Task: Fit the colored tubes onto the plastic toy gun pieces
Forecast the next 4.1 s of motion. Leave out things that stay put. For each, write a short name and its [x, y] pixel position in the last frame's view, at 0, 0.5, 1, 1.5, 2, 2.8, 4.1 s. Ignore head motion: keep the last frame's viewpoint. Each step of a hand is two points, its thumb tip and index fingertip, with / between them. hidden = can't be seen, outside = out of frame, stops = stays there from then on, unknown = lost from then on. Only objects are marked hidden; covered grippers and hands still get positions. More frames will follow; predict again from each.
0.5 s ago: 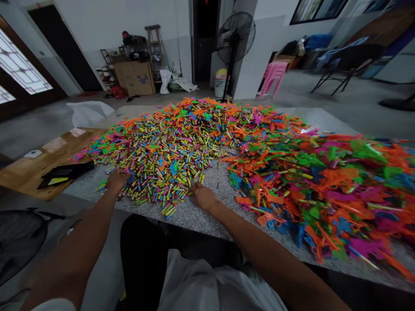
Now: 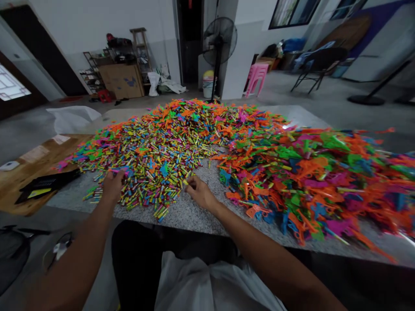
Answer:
blue and pink toy gun piece: [122, 175] [185, 182] [189, 183] [191, 188] [190, 197] [292, 112] hidden
blue and green toy gun piece: [164, 169] [164, 169] [164, 169] [164, 169] [164, 169] [164, 166] [190, 175]
small yellow tube: [188, 182] [191, 180] [194, 183] [195, 189] [194, 200] hidden hidden
left hand: [124, 169]/[122, 172] [181, 178]/[177, 179] [186, 179]/[179, 179] [189, 184]/[183, 185] [193, 193]/[188, 196] [166, 167]/[162, 165] [190, 170]/[186, 173]
right hand: [186, 186]/[186, 184] [193, 181]/[189, 178] [198, 182]/[195, 186] [198, 191]/[199, 199] [196, 200]/[197, 209] [242, 148]/[233, 152] [196, 186]/[197, 183]

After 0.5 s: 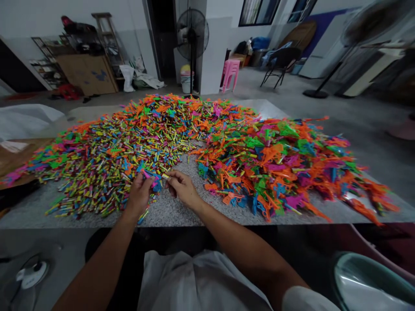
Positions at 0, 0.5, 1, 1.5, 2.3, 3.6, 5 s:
blue and pink toy gun piece: [153, 180] [157, 181] [162, 186] [164, 195] [250, 104] hidden hidden
blue and green toy gun piece: [141, 167] [141, 167] [141, 167] [141, 167] [140, 166] [163, 172] [164, 171]
small yellow tube: [166, 177] [169, 180] [172, 186] [172, 197] hidden hidden hidden
left hand: [155, 176]/[152, 177] [160, 177]/[154, 178] [164, 181]/[160, 183] [170, 190]/[167, 193] [143, 167]/[138, 165] [162, 167]/[160, 170] [165, 169]/[160, 170]
right hand: [167, 178]/[164, 176] [172, 179]/[171, 183] [175, 188]/[176, 195] [174, 196]/[175, 205] [213, 141]/[207, 146] [171, 183]/[173, 179] [169, 180]/[174, 178]

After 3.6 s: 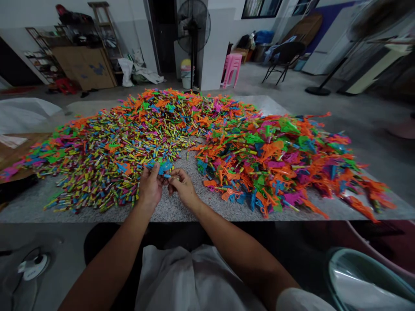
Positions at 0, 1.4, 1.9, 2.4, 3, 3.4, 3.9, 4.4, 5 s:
blue and green toy gun piece: [161, 168] [162, 167] [184, 149] [252, 124] stops
orange and blue toy gun piece: [123, 168] [123, 168] [123, 168] [113, 163] [112, 185] [116, 183] [132, 178] [139, 177] [149, 173]
small yellow and blue tube: [168, 176] [173, 176] [195, 158] hidden hidden hidden hidden hidden hidden
small colored tube: hidden hidden hidden hidden hidden [145, 189] [154, 176] [156, 178] [161, 180]
left hand: [160, 162]/[159, 166] [164, 164]/[159, 166] [147, 161]/[148, 164] [124, 164]/[119, 168] [120, 179]/[117, 182] [127, 179]/[125, 181] [143, 175]/[141, 175] [147, 175]/[145, 174] [153, 176]/[150, 176]
right hand: [169, 179]/[171, 175] [167, 176]/[173, 174] [189, 153]/[196, 154] [155, 195]/[152, 193] [139, 196]/[137, 194] [146, 194]/[147, 192] [155, 179]/[154, 175] [161, 181]/[157, 177] [163, 187]/[156, 178]

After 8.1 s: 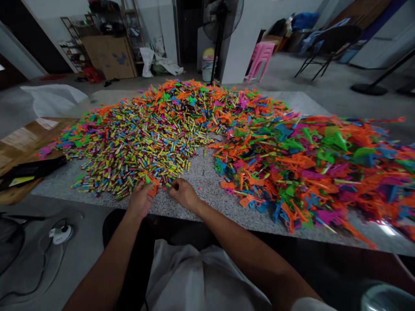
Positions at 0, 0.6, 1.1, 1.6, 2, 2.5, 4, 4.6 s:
orange and green toy gun piece: [152, 184] [160, 180] [167, 182] [347, 104] hidden hidden hidden hidden
green and orange toy gun piece: hidden hidden hidden hidden hidden hidden [177, 190] [191, 192]
small yellow tube: hidden hidden hidden hidden hidden hidden [184, 181] [200, 188]
left hand: [156, 181]/[153, 177] [166, 176]/[163, 174] [173, 180]/[170, 178] [155, 150]/[155, 146] [156, 147]/[154, 148] [158, 141]/[157, 142] [179, 181]/[177, 183] [196, 184]/[194, 186]
right hand: [171, 189]/[171, 188] [176, 184]/[172, 183] [178, 192]/[171, 187] [241, 139]/[235, 141] [188, 168]/[189, 168] [190, 166]/[189, 162] [186, 183]/[179, 183] [201, 191]/[197, 193]

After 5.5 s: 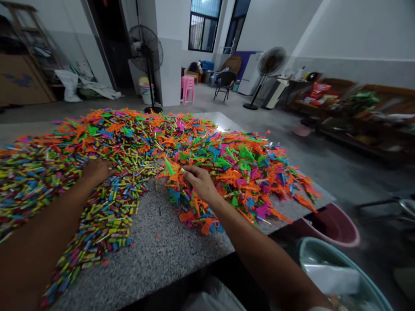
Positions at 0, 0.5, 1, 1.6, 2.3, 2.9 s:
pink and orange toy gun piece: hidden [95, 187] [97, 202] [99, 234] [118, 231] [114, 234]
small yellow tube: hidden hidden hidden [128, 222] [129, 227] [140, 219]
left hand: [118, 171]/[109, 169] [90, 176]/[93, 172] [95, 192]/[99, 189] [103, 220]/[108, 218] [119, 218]/[133, 208] [109, 224]/[109, 224]
right hand: [183, 172]/[180, 174] [162, 181]/[160, 184] [156, 191]/[156, 184] [124, 227]/[127, 227] [127, 233]/[130, 230] [139, 220]/[142, 223]

